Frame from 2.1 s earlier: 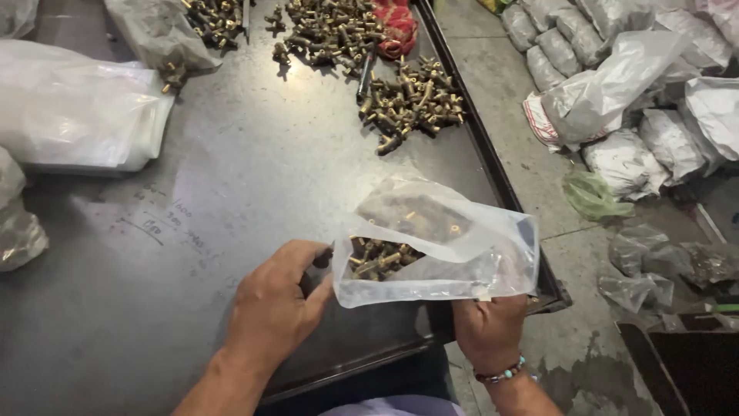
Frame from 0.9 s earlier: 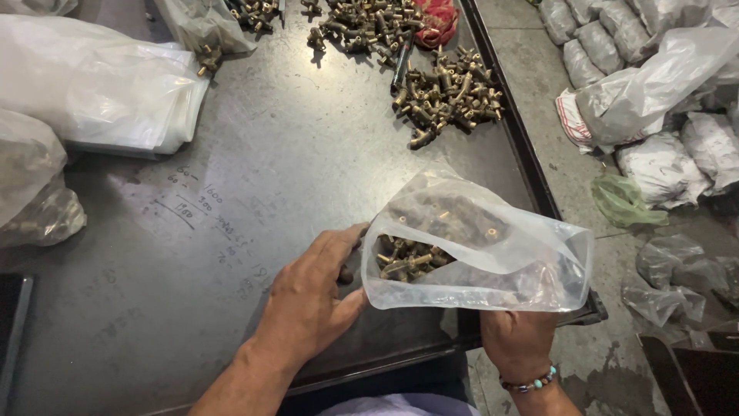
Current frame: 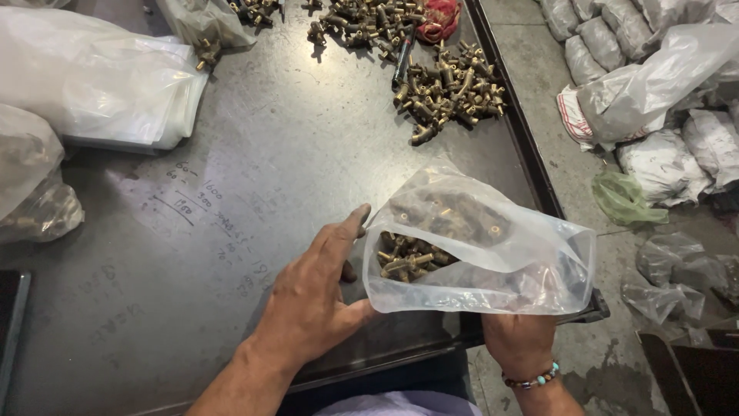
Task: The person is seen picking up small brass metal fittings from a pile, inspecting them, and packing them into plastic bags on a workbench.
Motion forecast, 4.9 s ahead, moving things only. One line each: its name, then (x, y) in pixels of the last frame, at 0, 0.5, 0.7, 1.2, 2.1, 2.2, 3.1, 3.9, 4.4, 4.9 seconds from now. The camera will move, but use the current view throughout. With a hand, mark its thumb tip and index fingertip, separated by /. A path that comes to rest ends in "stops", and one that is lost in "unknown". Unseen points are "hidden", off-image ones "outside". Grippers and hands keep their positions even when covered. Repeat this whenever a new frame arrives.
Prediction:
left hand: (389, 304)/(362, 206) (385, 299)/(359, 213) (384, 309)/(366, 222) (372, 297)/(362, 225) (398, 310)/(371, 212) (396, 309)/(369, 211) (376, 298)/(370, 221) stops

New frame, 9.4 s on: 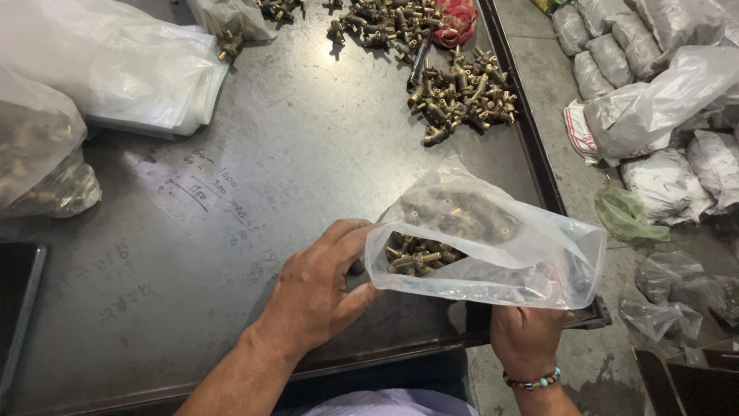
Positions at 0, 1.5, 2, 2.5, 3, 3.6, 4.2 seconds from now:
clear plastic bag of brass fittings: (468, 236) (461, 238) (458, 238) (459, 239) (452, 237) (461, 238) (480, 273)
left hand: (389, 285)/(383, 235) (380, 281)/(381, 228) (400, 297)/(381, 223) (404, 293)/(383, 226) (387, 277)/(377, 199) (417, 212)/(415, 203) (475, 242)/(434, 284)
right hand: (495, 272)/(504, 253) (497, 277)/(508, 249) (494, 278)/(499, 251) (496, 273)/(513, 241) (494, 274)/(505, 248) (485, 266)/(523, 228) (452, 328)/(512, 238)

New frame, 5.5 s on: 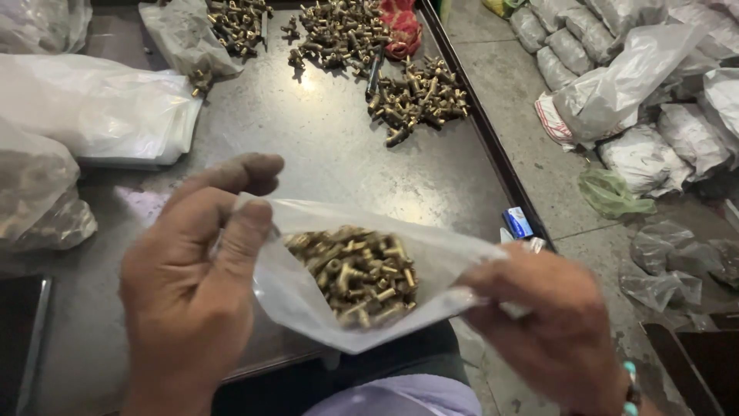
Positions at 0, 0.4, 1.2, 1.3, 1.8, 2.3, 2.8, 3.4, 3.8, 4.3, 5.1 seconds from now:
clear plastic bag of brass fittings: (358, 272) (351, 283) (333, 289) (333, 287) (335, 287) (334, 263) (328, 252) (303, 266) (295, 288) (299, 307) (291, 304)
left hand: (274, 209)/(278, 232) (347, 392)/(288, 221) (378, 306)/(367, 263) (387, 303)/(365, 264) (367, 277)/(364, 256) (324, 226)/(321, 240) (319, 207)/(323, 215) (225, 249)/(233, 247) (246, 316)/(212, 276) (217, 321)/(202, 292) (167, 323)/(146, 315)
right hand: (456, 305)/(461, 292) (428, 275)/(426, 261) (420, 261)/(424, 228) (416, 261)/(420, 228) (411, 274)/(409, 241) (400, 270)/(410, 251) (396, 274)/(409, 252) (330, 314)/(330, 234) (331, 365)/(342, 340) (347, 379)/(301, 290) (382, 351)/(369, 315)

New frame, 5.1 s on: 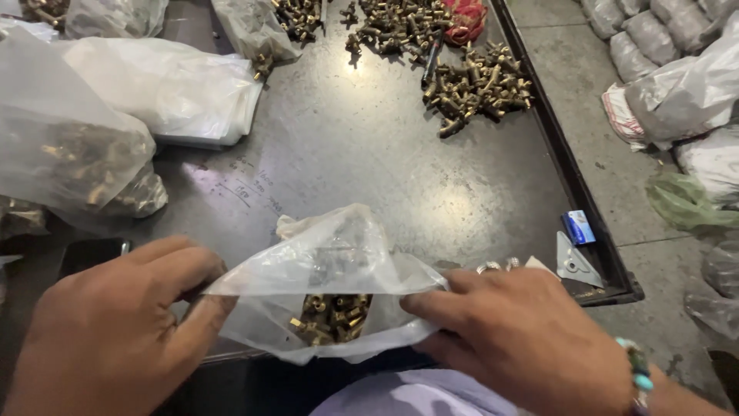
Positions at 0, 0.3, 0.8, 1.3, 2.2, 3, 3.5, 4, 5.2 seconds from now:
clear plastic bag of brass fittings: (335, 289) (346, 292) (365, 215) (370, 293) (359, 290) (363, 264) (372, 256) (370, 280) (367, 279)
left hand: (218, 295)/(199, 285) (173, 281)/(180, 269) (242, 158)/(234, 181) (222, 299)/(195, 316) (275, 351)/(260, 244) (261, 257)/(265, 248) (273, 263)/(286, 242) (301, 267)/(310, 262) (299, 319)/(315, 272)
right hand: (426, 348)/(414, 309) (503, 332)/(498, 295) (460, 154)/(486, 159) (520, 261)/(533, 247) (469, 301)/(463, 235) (470, 258)/(456, 251) (463, 263)/(442, 242) (444, 279)/(438, 273) (445, 285)/(427, 263)

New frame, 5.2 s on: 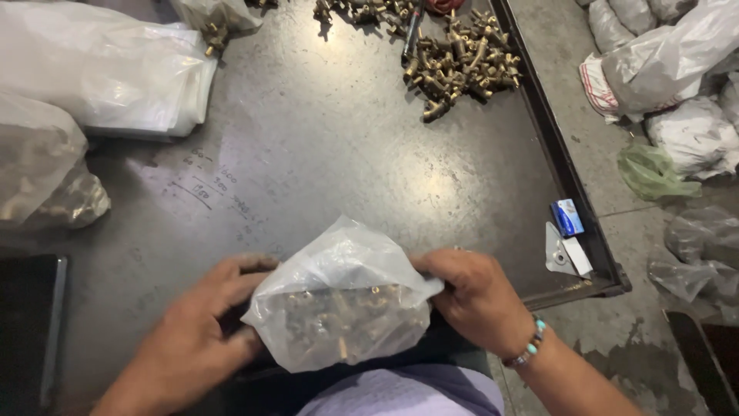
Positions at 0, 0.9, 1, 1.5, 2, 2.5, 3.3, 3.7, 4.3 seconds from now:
clear plastic bag of brass fittings: (342, 300) (329, 233) (320, 217) outside outside stops
clear plastic bag of brass fittings: (40, 164) (40, 164) (40, 164) (40, 164) (40, 164) (46, 106) (309, 252) (303, 243) (311, 249)
left hand: (266, 335)/(283, 281) (295, 222)/(278, 211) (280, 201)/(239, 187) outside outside outside (239, 318)/(246, 278) (198, 329)/(187, 306) (184, 300)/(189, 285)
right hand: (425, 289)/(406, 266) (389, 267)/(382, 262) (377, 262)/(365, 262) (152, 8)/(108, 16) outside (174, 132)/(158, 117) (285, 333)/(282, 279) (443, 237)/(460, 224) (411, 250)/(434, 221)

